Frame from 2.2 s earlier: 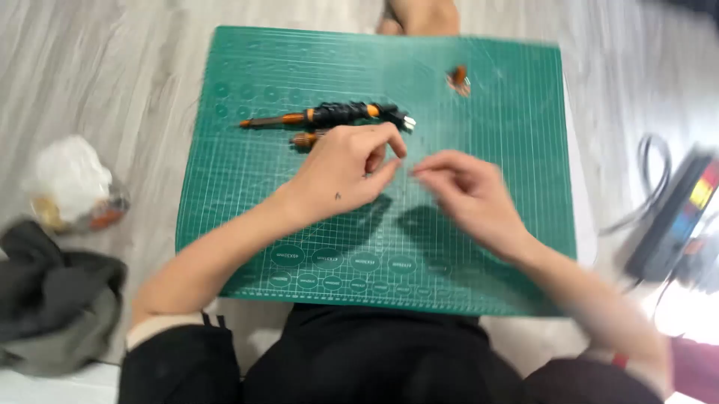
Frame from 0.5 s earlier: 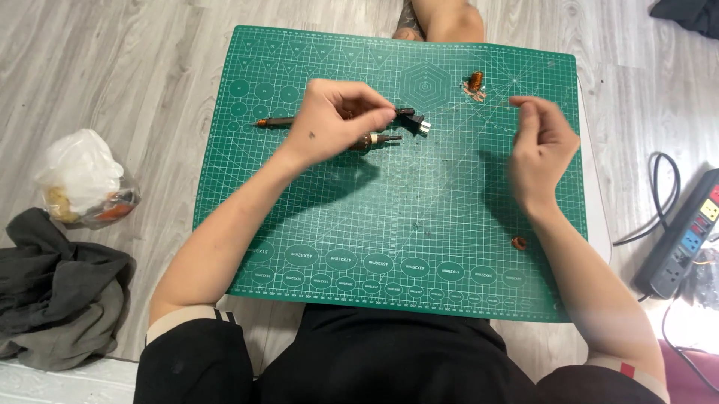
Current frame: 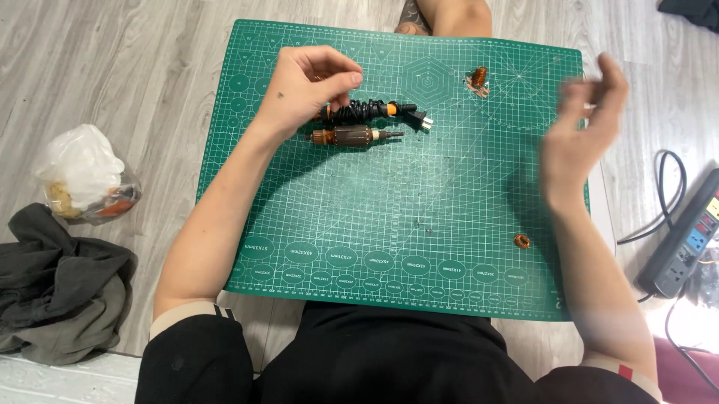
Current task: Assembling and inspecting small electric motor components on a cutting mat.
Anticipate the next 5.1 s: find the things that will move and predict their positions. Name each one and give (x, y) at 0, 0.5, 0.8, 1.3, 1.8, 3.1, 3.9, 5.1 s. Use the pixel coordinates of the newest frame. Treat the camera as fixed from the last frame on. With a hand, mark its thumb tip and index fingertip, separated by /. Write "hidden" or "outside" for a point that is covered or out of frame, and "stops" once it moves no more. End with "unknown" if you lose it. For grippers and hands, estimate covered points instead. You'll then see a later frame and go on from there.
thin copper wire strand: (461, 81) (433, 161) (432, 168) (452, 106) (449, 95) (476, 124) hidden hidden
left hand: (360, 79)/(361, 76) (418, 167)/(424, 164) (420, 166)/(430, 169) (383, 108)/(386, 103) (371, 97)/(374, 92) (355, 80)/(366, 79) (310, 41)/(303, 26) (369, 101)/(365, 84)
right hand: (578, 87)/(601, 51) (441, 149)/(468, 140) (442, 161)/(431, 158) (528, 124)/(514, 109) (488, 137)/(520, 80) (509, 139)/(503, 135) (509, 133)/(544, 97) (540, 146)/(533, 123)

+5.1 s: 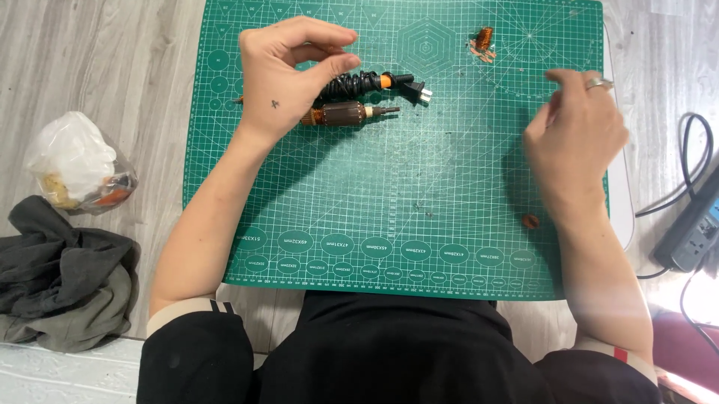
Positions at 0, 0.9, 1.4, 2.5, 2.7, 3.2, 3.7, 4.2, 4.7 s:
thin copper wire strand: hidden (458, 112) (453, 136) (452, 111) (449, 98) (446, 96) (427, 154) (440, 144) (446, 149)
left hand: (358, 60)/(351, 39) (407, 122)/(412, 119) (443, 165)/(451, 116) (403, 110)/(402, 113) (382, 82)/(383, 90) (365, 73)/(365, 80) (429, 135)/(418, 141) (430, 140)/(434, 133) (430, 156)/(439, 157)
right hand: (561, 105)/(555, 77) (510, 98)/(499, 98) (468, 122)/(461, 126) (498, 106)/(499, 110) (506, 105)/(506, 107) (507, 104)/(504, 107) (429, 160)/(427, 157) (450, 142)/(447, 145) (455, 135)/(447, 147)

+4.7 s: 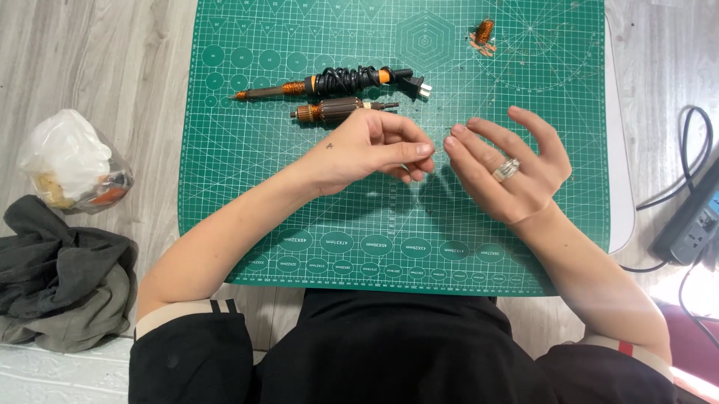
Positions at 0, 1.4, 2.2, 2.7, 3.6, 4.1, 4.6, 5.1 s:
small motor armature with metal shaft: (339, 109) (339, 109) (359, 115) (412, 131) (423, 126) (412, 130) (410, 138) (404, 123)
thin copper wire strand: (442, 143) (432, 141) (426, 145) (436, 138) (445, 132) (439, 135) (437, 142) (432, 134)
left hand: (425, 150)/(435, 151) (412, 129)/(426, 130) (351, 120)/(348, 101) (414, 116)/(425, 123) (417, 117)/(433, 125) (432, 128)/(429, 129) (438, 133)/(428, 135) (427, 117)/(425, 123)
right hand: (451, 128)/(443, 141) (437, 143)/(436, 147) (432, 148)/(434, 146) (447, 139)/(442, 147) (464, 126)/(458, 145) (454, 137)/(447, 156) (449, 148)/(438, 163) (443, 133)/(442, 133)

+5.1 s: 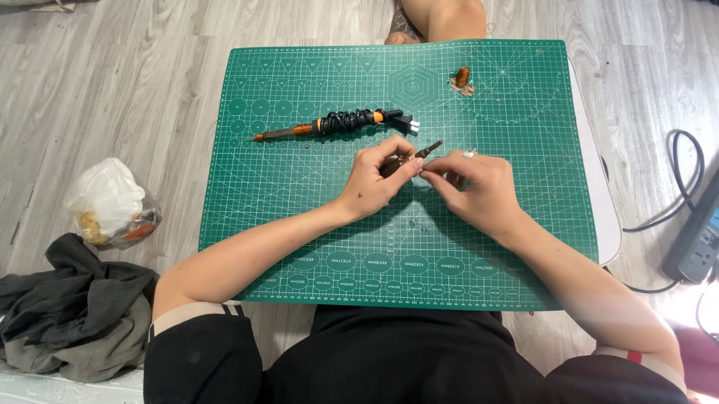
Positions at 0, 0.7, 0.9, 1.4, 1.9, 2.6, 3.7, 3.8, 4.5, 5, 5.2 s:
small motor armature with metal shaft: (397, 164) (401, 163) (401, 163) (400, 164) (402, 181) (396, 165) (399, 167) (398, 167) (395, 165) (394, 166) (396, 173)
thin copper wire strand: (420, 172) (421, 170) (419, 170) (418, 171) (428, 168) (415, 167) (416, 164) (414, 163) (412, 159) (415, 157) (418, 163)
left hand: (417, 159)/(415, 165) (402, 154)/(412, 157) (407, 157)/(414, 158) (408, 157)/(412, 163) (420, 182)/(424, 168) (407, 160)/(411, 156) (405, 153)/(409, 153) (405, 152)/(408, 152) (412, 166)/(412, 153) (413, 161)/(412, 158) (413, 166)/(410, 165)
right hand: (429, 171)/(428, 171) (429, 174)/(424, 177) (428, 173)/(424, 177) (425, 172)/(422, 178) (437, 162)/(442, 160) (428, 172)/(424, 177) (429, 171)/(423, 171) (428, 173)/(420, 169) (433, 170)/(416, 160) (439, 167)/(421, 158) (439, 166)/(430, 160)

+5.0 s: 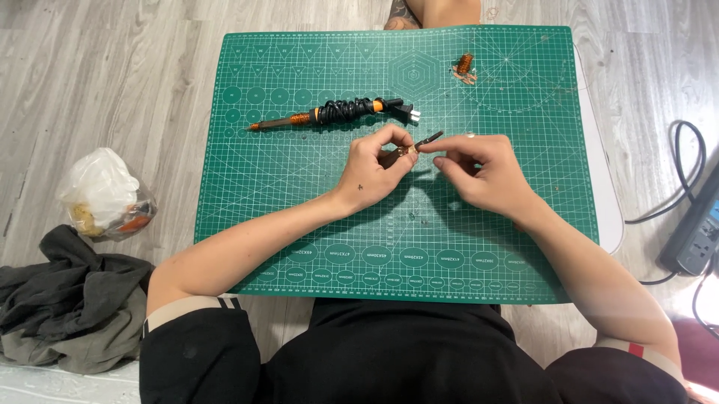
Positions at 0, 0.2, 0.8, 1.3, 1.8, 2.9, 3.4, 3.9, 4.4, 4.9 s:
small motor armature with metal shaft: (395, 157) (397, 164) (396, 165) (397, 168) (400, 162) (401, 166) (402, 169) (402, 169) (403, 173) (401, 181)
thin copper wire strand: (417, 148) (420, 154) (419, 157) (418, 161) (418, 160) (424, 171) (423, 173) (424, 175) (424, 178) (429, 173)
left hand: (415, 152)/(413, 149) (415, 158)/(411, 156) (413, 158)/(413, 159) (412, 161)/(414, 159) (410, 158)/(415, 156) (417, 163)/(418, 160) (415, 165)/(419, 163) (415, 167)/(420, 165) (414, 172)/(417, 169) (416, 182)/(421, 179)
right hand: (441, 158)/(423, 149) (442, 157)/(432, 151) (433, 164)/(422, 152) (459, 149)/(440, 145) (435, 162)/(432, 159) (429, 175)/(436, 172) (434, 180)/(435, 174) (434, 182)/(436, 177) (434, 184)/(435, 178) (436, 169)/(439, 165)

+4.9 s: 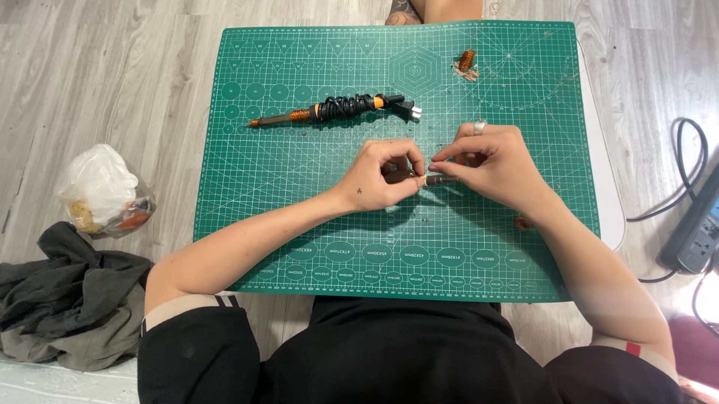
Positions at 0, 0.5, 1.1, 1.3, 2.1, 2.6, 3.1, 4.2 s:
small motor armature with metal shaft: (400, 177) (402, 181) (400, 158) (398, 165) (398, 160) (401, 178) (399, 176) (398, 168)
thin copper wire strand: (428, 169) (423, 171) (415, 159) (423, 165) (419, 168) (427, 164) (425, 172) (422, 171)
left hand: (415, 179)/(420, 176) (419, 182)/(422, 176) (408, 149)/(410, 147) (414, 163)/(417, 159) (406, 152)/(409, 150) (420, 180)/(422, 172) (418, 173)/(423, 168) (412, 161)/(417, 157)
right hand: (435, 166)/(438, 161) (430, 163)/(435, 173) (440, 165)/(420, 166) (440, 166)/(426, 170) (433, 166)/(426, 169) (438, 158)/(438, 156) (431, 162)/(440, 173) (433, 164)/(436, 169)

